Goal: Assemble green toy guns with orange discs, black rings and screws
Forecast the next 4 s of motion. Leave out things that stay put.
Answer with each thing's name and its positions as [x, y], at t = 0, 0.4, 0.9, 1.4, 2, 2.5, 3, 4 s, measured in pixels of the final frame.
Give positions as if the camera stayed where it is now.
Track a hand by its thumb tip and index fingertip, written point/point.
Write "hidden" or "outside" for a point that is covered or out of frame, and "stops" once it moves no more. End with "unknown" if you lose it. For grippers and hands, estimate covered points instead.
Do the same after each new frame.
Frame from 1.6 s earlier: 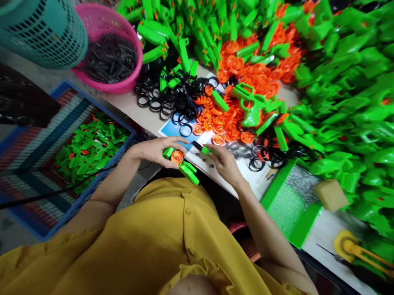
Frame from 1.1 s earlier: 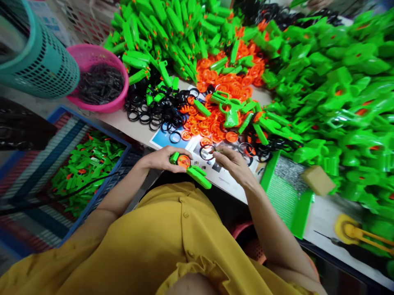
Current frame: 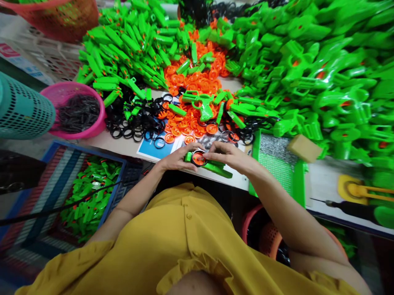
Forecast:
green toy gun body: [208, 164] [206, 163] [205, 155] [204, 158] [164, 165] [180, 164] [198, 157] [210, 161]
black plastic ring: [199, 157] [197, 156] [200, 155] [201, 157] [155, 166] [172, 163] [194, 153] hidden
orange round cap: hidden hidden hidden hidden hidden [186, 145] [202, 153] [205, 159]
left hand: [199, 173]/[206, 150] [199, 171]/[204, 152] [200, 167]/[205, 151] [203, 170]/[207, 151] [159, 173]/[159, 159] [173, 174]/[177, 157] [196, 164]/[201, 147] [206, 172]/[212, 151]
right hand: [201, 155]/[212, 157] [202, 155]/[207, 156] [198, 160]/[193, 148] [198, 163]/[195, 152] [168, 139]/[165, 138] [186, 146]/[183, 139] [202, 152]/[201, 147] [205, 168]/[197, 152]

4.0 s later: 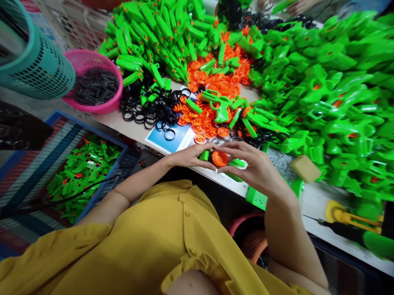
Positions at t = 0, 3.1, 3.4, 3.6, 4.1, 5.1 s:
green toy gun body: [223, 161] [237, 180] [236, 182] [240, 185] [237, 184] [233, 178]
orange round cap: [220, 158] [231, 175] [228, 177] [232, 180] [232, 180] [226, 174]
green electric screwdriver: [377, 243] [377, 243] outside outside outside outside
left hand: [217, 171]/[224, 153] [230, 187]/[234, 172] [231, 188]/[234, 174] [232, 188]/[236, 176] [231, 188]/[236, 178] [228, 185]/[230, 171]

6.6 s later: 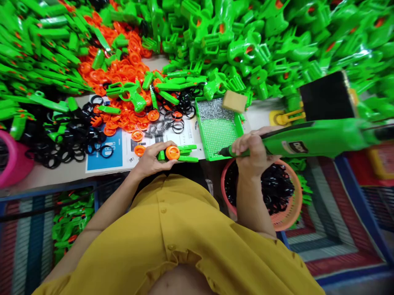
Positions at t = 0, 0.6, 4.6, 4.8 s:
green electric screwdriver: [305, 140] [289, 145] hidden hidden
right hand: [256, 133]/[258, 133] [243, 138]/[246, 138] [219, 94]/[216, 71] [215, 90]/[215, 69]

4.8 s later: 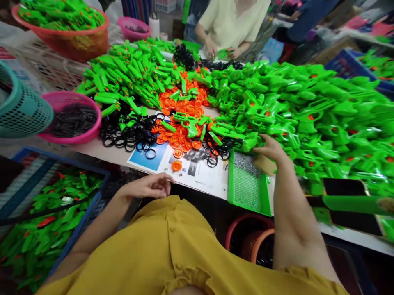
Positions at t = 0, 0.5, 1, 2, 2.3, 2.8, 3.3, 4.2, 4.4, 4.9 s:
green toy gun body: [250, 142] [240, 144] [197, 181] [188, 164] [187, 165] [193, 163] [192, 168] [191, 169] [191, 167] [184, 172]
orange plastic disc: [177, 166] [175, 161] [173, 156] [167, 144] stops
orange plastic disc: hidden hidden hidden hidden [215, 156] [218, 153] [191, 166] [188, 169] [189, 167] [183, 172]
left hand: [169, 193]/[174, 186] [174, 166]/[176, 158] [174, 155]/[174, 144] [187, 171]/[187, 161] [185, 171]/[187, 161] [189, 169]/[190, 156] [187, 174]/[193, 159] [186, 174]/[192, 163] [185, 174]/[189, 161] [186, 182]/[188, 166]
right hand: [250, 148]/[255, 135] [236, 154]/[245, 132] [200, 186]/[196, 168] [218, 151]/[214, 151] [217, 153]/[215, 155] [218, 152]/[216, 153] [195, 165]/[192, 164] [191, 167]/[191, 165] [190, 169]/[192, 160] [186, 171]/[184, 169]

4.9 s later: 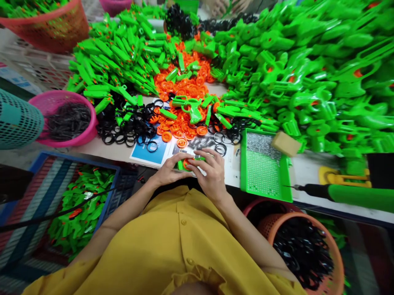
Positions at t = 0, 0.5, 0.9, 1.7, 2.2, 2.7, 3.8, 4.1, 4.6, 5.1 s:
green toy gun body: [188, 165] [177, 158] [181, 163] [195, 166] [196, 167] [193, 176] [198, 174] [198, 168] stops
orange plastic disc: [187, 165] [172, 156] [178, 161] [192, 162] [194, 160] [192, 167] [196, 165] [195, 161] [196, 161] [193, 165]
left hand: [192, 175]/[193, 157] [175, 165]/[174, 152] [181, 168]/[181, 156] [195, 171]/[196, 160] [197, 166]/[198, 154] [197, 157]/[198, 159] [197, 157]/[199, 155] [196, 160]/[195, 151] [198, 170]/[201, 151] [193, 170]/[198, 158]
right hand: [190, 164]/[188, 161] [206, 147]/[203, 147] [204, 153]/[204, 152] [207, 148]/[207, 148] [204, 152]/[203, 151] [200, 154]/[200, 153] [198, 157]/[197, 153] [202, 159]/[201, 156] [200, 162]/[199, 160] [211, 160]/[208, 154]

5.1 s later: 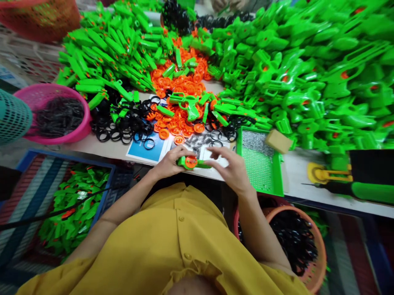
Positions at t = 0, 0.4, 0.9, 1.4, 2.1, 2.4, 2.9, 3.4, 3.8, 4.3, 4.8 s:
green toy gun body: [195, 162] [188, 157] [195, 152] [195, 153] [193, 159] [190, 158] [195, 157] [195, 153] [193, 154] [195, 155] [197, 155]
orange plastic disc: [191, 161] [181, 156] [190, 153] [189, 155] [188, 158] [186, 158] [188, 156] [188, 152] [187, 153] [189, 154] [192, 154]
black plastic ring: [216, 146] [217, 148] [209, 151] [190, 155] [188, 158] [186, 158] [188, 156] [188, 152] [187, 154] [189, 154] [192, 154]
green toy gun slide: [220, 119] [220, 119] [220, 119] [220, 119] [220, 119] [220, 119] [223, 117] [228, 119] [211, 156] [205, 160] [207, 160]
left hand: [191, 166]/[195, 155] [186, 166]/[184, 152] [191, 161]/[191, 143] [193, 163]/[190, 142] [189, 166]/[191, 142] [185, 168]/[189, 143] [188, 163]/[191, 150] [189, 158]/[191, 147] [189, 161]/[192, 148] [191, 163]/[194, 149] [193, 163]/[196, 150]
right hand: [209, 156]/[206, 150] [213, 150]/[214, 148] [209, 157]/[207, 155] [191, 163]/[196, 155] [191, 166]/[181, 151] [187, 165]/[179, 151] [219, 120]/[226, 115] [232, 123]/[230, 116] [219, 160]/[214, 151] [216, 163]/[207, 156] [221, 163]/[210, 157]

